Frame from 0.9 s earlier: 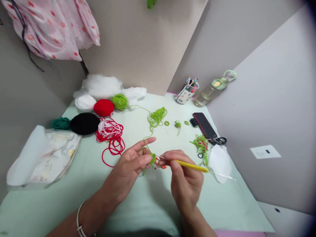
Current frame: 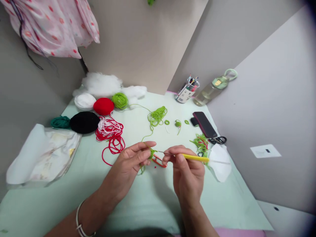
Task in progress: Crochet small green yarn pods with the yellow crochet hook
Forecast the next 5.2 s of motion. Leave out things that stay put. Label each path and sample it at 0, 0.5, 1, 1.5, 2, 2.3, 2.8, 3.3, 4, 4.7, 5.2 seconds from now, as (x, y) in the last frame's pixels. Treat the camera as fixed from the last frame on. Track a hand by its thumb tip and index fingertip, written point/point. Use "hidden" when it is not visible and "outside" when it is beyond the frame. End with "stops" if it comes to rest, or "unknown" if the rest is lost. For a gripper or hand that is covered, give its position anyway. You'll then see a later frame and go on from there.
yellow crochet hook: (194, 157) (189, 151) (191, 182) (194, 160) (193, 167) (188, 159) (197, 161) (196, 171) (198, 166) (194, 181) (187, 196)
small green crochet piece: (151, 154) (157, 158) (154, 157) (154, 157) (154, 155) (157, 158) (156, 159) (157, 158) (155, 156) (152, 155) (157, 159)
left hand: (155, 150)/(155, 144) (157, 154)/(156, 142) (156, 156)/(155, 143) (155, 153)/(156, 141) (156, 151)/(158, 143) (161, 157)/(159, 144) (157, 157)/(157, 144) (158, 156)/(155, 143) (154, 152)/(154, 142) (151, 156)/(155, 149) (158, 156)/(158, 141)
right hand: (176, 154)/(169, 152) (176, 151)/(168, 153) (166, 166)/(158, 161) (176, 157)/(168, 155) (169, 158)/(164, 153) (170, 153)/(164, 152) (176, 158)/(166, 158) (173, 161)/(165, 158) (176, 158)/(168, 156) (167, 166)/(158, 164) (165, 170)/(160, 164)

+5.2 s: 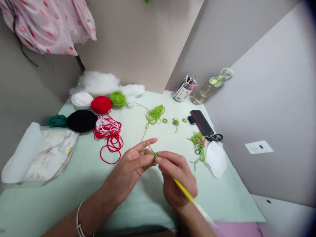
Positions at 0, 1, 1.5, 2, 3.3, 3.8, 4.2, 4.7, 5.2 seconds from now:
yellow crochet hook: (184, 190) (187, 166) (192, 167) (191, 151) (172, 189) (188, 158) (194, 154) (197, 182) (194, 156)
left hand: (156, 152)/(156, 138) (157, 154)/(157, 144) (155, 153)/(153, 142) (157, 155)/(152, 134) (158, 152)/(158, 141) (160, 157)/(159, 145) (158, 157)/(159, 146) (156, 158)/(158, 145) (156, 153)/(157, 141)
right hand: (162, 166)/(158, 160) (166, 157)/(159, 153) (171, 157)/(163, 154) (178, 151)/(169, 154) (159, 164)/(154, 158) (169, 153)/(163, 152) (180, 153)/(170, 156) (168, 168)/(159, 162) (178, 155)/(169, 154)

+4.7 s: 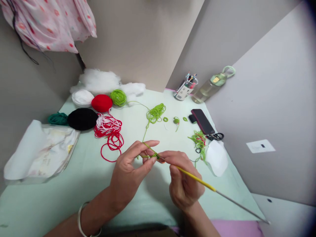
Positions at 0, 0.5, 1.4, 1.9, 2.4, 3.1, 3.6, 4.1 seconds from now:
yellow crochet hook: (197, 180) (195, 154) (187, 157) (190, 160) (183, 148) (190, 153) (199, 173) (200, 176)
small green crochet piece: (155, 156) (155, 155) (157, 155) (154, 156) (156, 159) (161, 159) (156, 159) (155, 159)
left hand: (156, 156)/(158, 143) (157, 151)/(157, 139) (158, 154)/(159, 141) (160, 157)/(159, 141) (162, 161)/(163, 145) (161, 156)/(159, 140) (154, 155)/(156, 141) (154, 155)/(155, 143)
right hand: (168, 166)/(159, 160) (178, 152)/(169, 152) (170, 153)/(163, 150) (172, 156)/(165, 155) (177, 148)/(170, 154) (176, 151)/(168, 152) (175, 162)/(167, 160) (174, 165)/(166, 161)

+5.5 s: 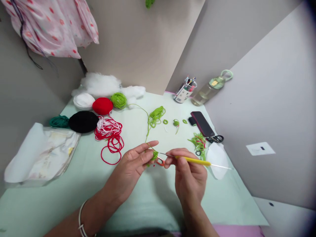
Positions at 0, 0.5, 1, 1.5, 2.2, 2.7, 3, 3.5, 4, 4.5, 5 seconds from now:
yellow crochet hook: (196, 161) (189, 152) (199, 167) (171, 199) (170, 189) (187, 160) (191, 153) (188, 153) (184, 162) (265, 181) (269, 217)
small green crochet piece: (154, 156) (159, 161) (158, 162) (158, 162) (154, 157) (158, 159) (159, 160) (157, 162) (158, 163) (290, 236) (246, 227)
loose pile of green yarn: (157, 116) (157, 116) (157, 116) (157, 116) (157, 116) (157, 116) (157, 116) (157, 116) (157, 116) (155, 124) (141, 127)
left hand: (156, 150)/(158, 143) (159, 158)/(159, 145) (159, 159)/(159, 147) (161, 160)/(159, 146) (159, 154)/(158, 142) (160, 158)/(160, 147) (158, 157)/(159, 147) (160, 158)/(161, 141) (162, 163)/(159, 144) (144, 93)/(139, 104) (164, 121)/(156, 118)
right hand: (177, 156)/(171, 154) (178, 151)/(170, 154) (179, 163)/(171, 161) (161, 169)/(157, 164) (160, 165)/(155, 158) (170, 155)/(164, 154) (179, 152)/(171, 154) (176, 152)/(168, 154) (168, 158)/(162, 156) (279, 208)/(288, 209) (269, 220)/(243, 201)

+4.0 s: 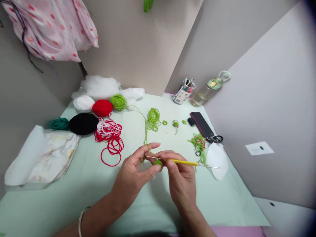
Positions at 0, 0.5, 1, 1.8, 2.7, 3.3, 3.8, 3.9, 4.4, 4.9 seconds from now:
yellow crochet hook: (184, 163) (263, 181) (268, 216) (174, 168) (174, 162) (175, 168) (175, 173) (175, 174) (171, 170) (171, 174)
small green crochet piece: (158, 163) (288, 234) (245, 226) (154, 164) (150, 161) (152, 161) (152, 161) (151, 160) (146, 162) (148, 163)
loose pile of green yarn: (154, 118) (155, 125) (140, 129) stops
left hand: (162, 164)/(159, 145) (143, 95)/(138, 106) (163, 122)/(155, 119) (157, 167)/(153, 171) (147, 160)/(143, 165) (148, 154)/(148, 161) (149, 156)/(149, 167) (151, 158)/(147, 168) (144, 161)/(146, 170) (150, 165)/(145, 174)
right hand: (168, 159)/(161, 157) (277, 207)/(286, 208) (267, 219)/(242, 201) (152, 167)/(152, 162) (154, 163)/(158, 162) (153, 162)/(154, 159) (151, 165)/(155, 164) (152, 167)/(155, 166) (148, 167)/(152, 165) (149, 168)/(153, 167)

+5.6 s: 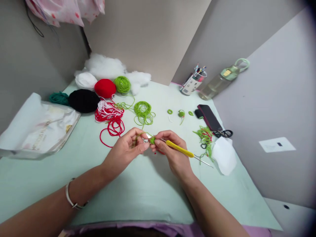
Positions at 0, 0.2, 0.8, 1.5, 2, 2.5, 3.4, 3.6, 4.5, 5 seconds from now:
yellow crochet hook: (180, 149) (177, 154) (179, 149) (205, 163) (221, 197) (212, 209) (204, 180) (208, 182) (232, 198) outside
small green crochet piece: (152, 140) (150, 141) (153, 142) (166, 158) (167, 170) (163, 168) stops
left hand: (151, 142)/(148, 138) (151, 143)/(147, 143) (155, 144)/(150, 147) (39, 78)/(63, 65) (164, 167)/(163, 132) (165, 162)/(158, 132) (168, 168)/(157, 135) (169, 169)/(157, 133) (164, 164)/(158, 138) (166, 169)/(157, 141)
right hand: (154, 139)/(156, 138) (151, 142)/(154, 140) (152, 144)/(157, 143) (167, 159)/(173, 157) (168, 169)/(177, 173) (172, 168)/(172, 168) (181, 169)/(176, 167) (181, 169)/(174, 166) (194, 177)/(185, 180) (165, 179)/(161, 180)

